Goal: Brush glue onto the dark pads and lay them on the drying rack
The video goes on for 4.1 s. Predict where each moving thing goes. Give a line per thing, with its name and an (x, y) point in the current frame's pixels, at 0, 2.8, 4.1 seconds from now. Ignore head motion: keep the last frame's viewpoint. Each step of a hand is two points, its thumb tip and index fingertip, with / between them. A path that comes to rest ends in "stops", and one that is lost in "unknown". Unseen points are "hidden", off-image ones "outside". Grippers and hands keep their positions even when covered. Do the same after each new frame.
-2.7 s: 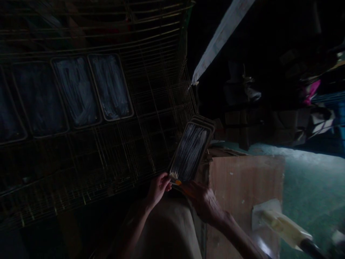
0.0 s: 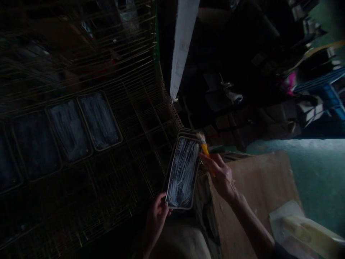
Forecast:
yellow-handled glue brush: (205, 151) hidden (196, 168)
dark rectangular pad: (183, 173) (125, 111) (125, 111)
left hand: (168, 202)/(166, 194) (123, 139)/(121, 138) (170, 205)/(167, 207)

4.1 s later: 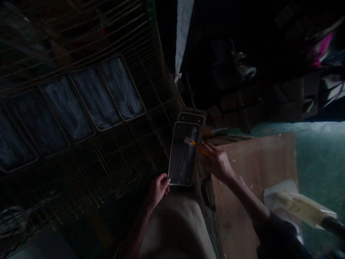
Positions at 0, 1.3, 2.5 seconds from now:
yellow-handled glue brush: (197, 146) (181, 151) (192, 194)
right hand: (200, 153)/(194, 148) (184, 162)/(178, 157) (197, 201)/(192, 198)

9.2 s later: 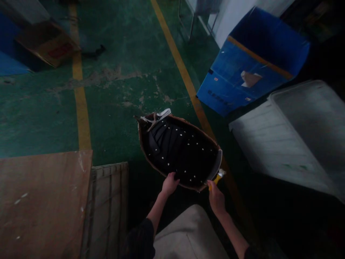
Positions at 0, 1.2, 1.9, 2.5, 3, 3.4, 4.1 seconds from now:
yellow-handled glue brush: (217, 179) (217, 171) (217, 168) (231, 173) (202, 178) (136, 207) outside
stack of dark studded pads: hidden (200, 165) (204, 162) (204, 171) (186, 202) outside outside
left hand: (178, 180)/(175, 174) (203, 177)/(196, 169) (201, 173)/(201, 172) (207, 181)/(205, 177) (190, 216)/(187, 204) outside outside
right hand: (211, 187)/(207, 181) (207, 173)/(208, 170) (203, 167)/(209, 168) (215, 174)/(221, 176) (189, 197)/(195, 191) (126, 243)/(134, 213) outside

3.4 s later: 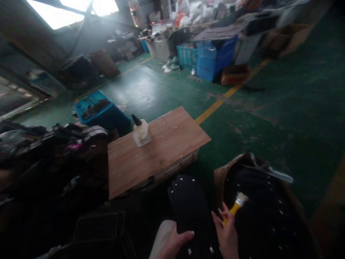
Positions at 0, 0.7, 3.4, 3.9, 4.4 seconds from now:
yellow-handled glue brush: (234, 209) (168, 159) hidden hidden hidden
stack of dark studded pads: (191, 214) (113, 171) (121, 180) stops
cream glue pot with black spout: (141, 129) (141, 129) (139, 130) (138, 133) (136, 137)
left hand: (192, 233)/(190, 215) (116, 173)/(108, 173) unknown
right hand: (215, 215)/(222, 207) (161, 167)/(165, 167) (133, 129)/(131, 133) (132, 132)/(132, 135) (130, 135)/(130, 138)

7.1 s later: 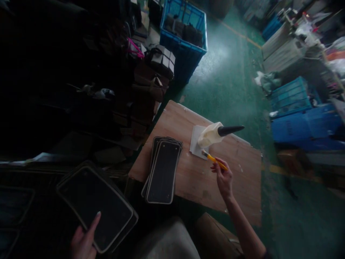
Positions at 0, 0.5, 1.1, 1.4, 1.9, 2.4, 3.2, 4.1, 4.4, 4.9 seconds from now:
yellow-handled glue brush: (213, 160) (215, 149) (213, 147) (211, 146) (211, 149) (217, 148) (216, 154) (174, 181) (168, 203) (171, 157)
small stack of dark pads: (106, 200) (115, 199) (165, 174) stops
right hand: (216, 163)/(215, 159) (216, 151)/(214, 147) (213, 148)/(211, 145) (210, 146)/(208, 144) (213, 153)/(210, 150) (218, 148)/(219, 148) (220, 154)/(221, 156) (178, 189)/(174, 186) (174, 206)/(169, 202) (173, 164)/(170, 160)

